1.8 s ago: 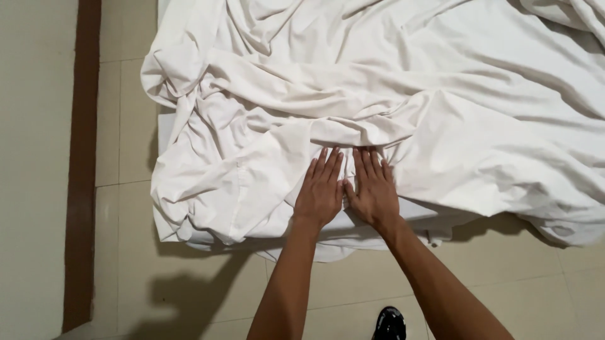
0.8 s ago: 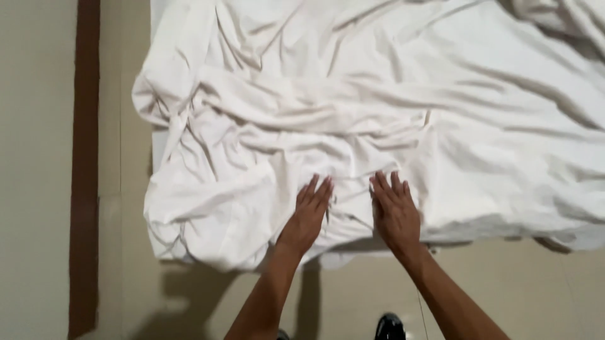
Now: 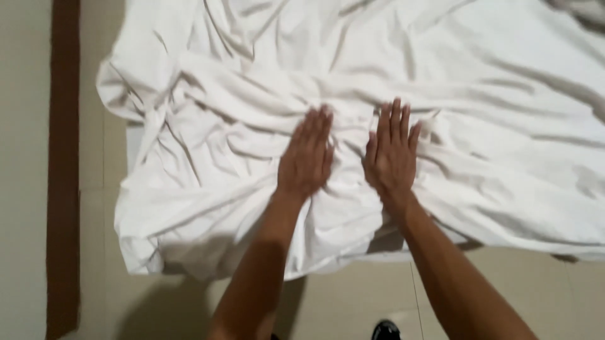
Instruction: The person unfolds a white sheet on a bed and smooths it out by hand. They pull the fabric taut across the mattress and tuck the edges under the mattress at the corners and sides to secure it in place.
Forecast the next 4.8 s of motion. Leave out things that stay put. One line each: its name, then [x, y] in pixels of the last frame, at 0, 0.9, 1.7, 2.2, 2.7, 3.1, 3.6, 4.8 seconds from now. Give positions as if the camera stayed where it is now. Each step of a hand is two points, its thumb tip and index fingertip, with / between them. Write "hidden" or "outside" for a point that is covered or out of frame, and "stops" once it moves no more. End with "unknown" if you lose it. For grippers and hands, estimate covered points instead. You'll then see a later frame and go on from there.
white top sheet: [354, 109] [387, 112] outside stops
left hand: [328, 141]/[325, 109] [323, 253]/[324, 216] outside unknown
right hand: [371, 129]/[384, 101] [374, 251]/[390, 218] unknown

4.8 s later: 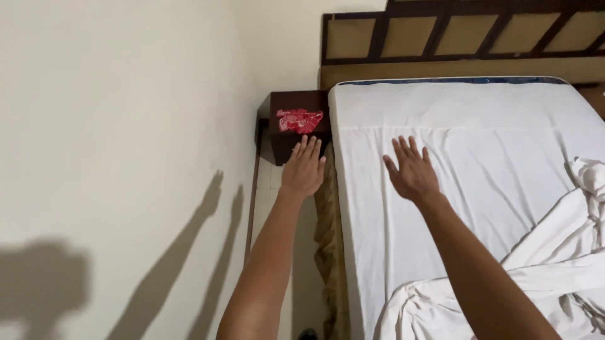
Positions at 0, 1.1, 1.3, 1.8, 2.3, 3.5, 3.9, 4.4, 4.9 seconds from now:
white top sheet: [544, 288] [544, 288] outside outside outside [574, 329] [500, 273] [475, 259] [536, 259]
left hand: [322, 157]/[315, 140] [485, 256]/[482, 237] [488, 271]/[488, 251] [486, 276]/[492, 262] [485, 274]/[493, 262] [435, 212]/[443, 201] [368, 186]/[370, 176] [359, 188]/[360, 177] [379, 174]/[375, 161]
right hand: [386, 159]/[396, 141] [505, 230]/[527, 227] [510, 242]/[538, 242] [517, 270]/[534, 271] [518, 269]/[533, 272] [471, 217]/[480, 209] [393, 177]/[398, 165] [374, 174]/[378, 167] [432, 182]/[442, 179]

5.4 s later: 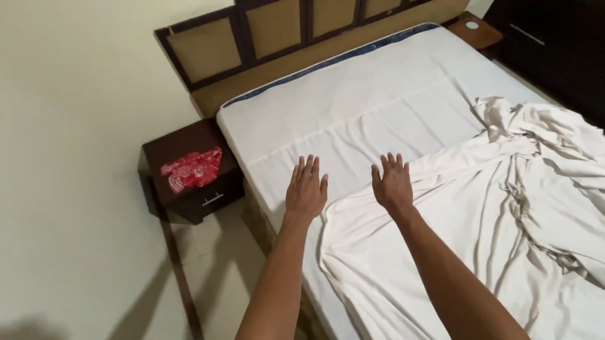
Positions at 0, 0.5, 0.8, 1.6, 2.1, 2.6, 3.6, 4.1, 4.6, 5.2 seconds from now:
white top sheet: [477, 227] [477, 227] [477, 227] [476, 207] [477, 208] [479, 211] [479, 209] [432, 185] [372, 164] [375, 164]
left hand: [326, 179]/[316, 160] [317, 166]/[309, 150] [346, 169]/[339, 154] [396, 166]/[396, 152] [394, 171]/[394, 157] [396, 171]/[398, 160] [395, 168]/[398, 154] [340, 148]/[344, 136] [283, 143]/[283, 132] [271, 147]/[268, 137]
right hand: [375, 167]/[384, 156] [378, 155]/[390, 147] [401, 165]/[415, 159] [408, 154]/[428, 154] [410, 159]/[425, 159] [415, 161]/[425, 164] [416, 160]/[416, 161] [363, 137]/[364, 133] [297, 130]/[298, 127] [289, 137]/[293, 128]

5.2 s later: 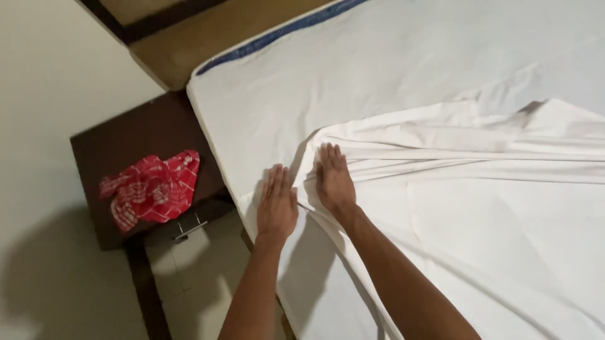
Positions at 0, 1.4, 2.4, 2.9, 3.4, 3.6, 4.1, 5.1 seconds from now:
white top sheet: [473, 222] [523, 181] [479, 176] [478, 174] [458, 167] [438, 150] [362, 119] [314, 121]
left hand: [293, 189]/[286, 169] [313, 82]/[301, 58] [396, 143]/[387, 118] [394, 134]/[395, 118] [343, 122]/[345, 101] [316, 110]/[312, 93] [267, 98]/[262, 80] [230, 115]/[221, 102]
right hand: [321, 167]/[325, 148] [421, 55]/[440, 43] [415, 138]/[442, 126] [424, 133]/[431, 128] [367, 99]/[367, 94] [327, 88]/[329, 78] [272, 77]/[270, 64] [227, 77]/[225, 70]

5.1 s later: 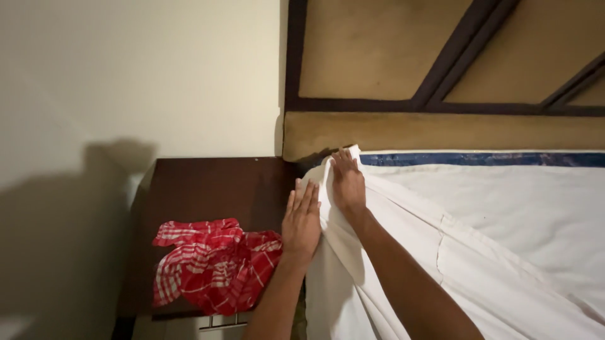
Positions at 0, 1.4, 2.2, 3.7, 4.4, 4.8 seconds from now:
white top sheet: [440, 274] [469, 318] [452, 279] [458, 287] [460, 282] [454, 275]
left hand: [320, 204]/[316, 185] [360, 264]/[344, 228] [375, 204]/[377, 183] [348, 211]/[354, 192] [350, 193]/[342, 172] [352, 189]/[348, 168]
right hand: [335, 163]/[334, 155] [380, 277]/[395, 250] [410, 215]/[412, 201] [377, 231]/[378, 207] [361, 205]/[368, 186] [367, 198]/[367, 185]

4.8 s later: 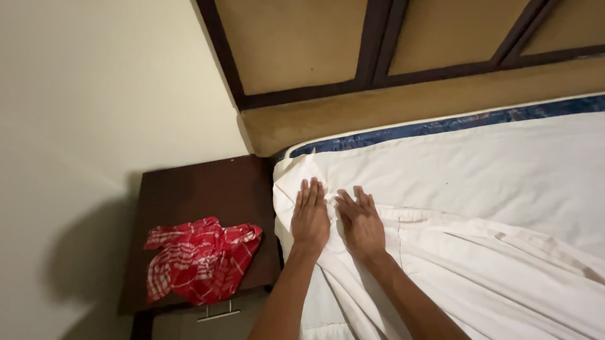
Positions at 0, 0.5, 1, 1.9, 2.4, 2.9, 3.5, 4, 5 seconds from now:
white top sheet: [435, 274] [421, 271] [418, 269] [429, 289] [430, 290] [430, 281] [441, 298] outside outside
left hand: [326, 204]/[320, 183] [330, 183]/[324, 166] [331, 191]/[318, 174] [328, 201]/[323, 185] [331, 203]/[323, 189] [313, 190]/[309, 178] [317, 206]/[303, 182] outside/[364, 323] outside
right hand: [340, 210]/[338, 197] [354, 175]/[350, 163] [350, 178]/[348, 169] [345, 205]/[348, 197] [348, 203]/[348, 196] [353, 188]/[350, 184] [346, 198]/[350, 185] [379, 339]/[388, 310] outside

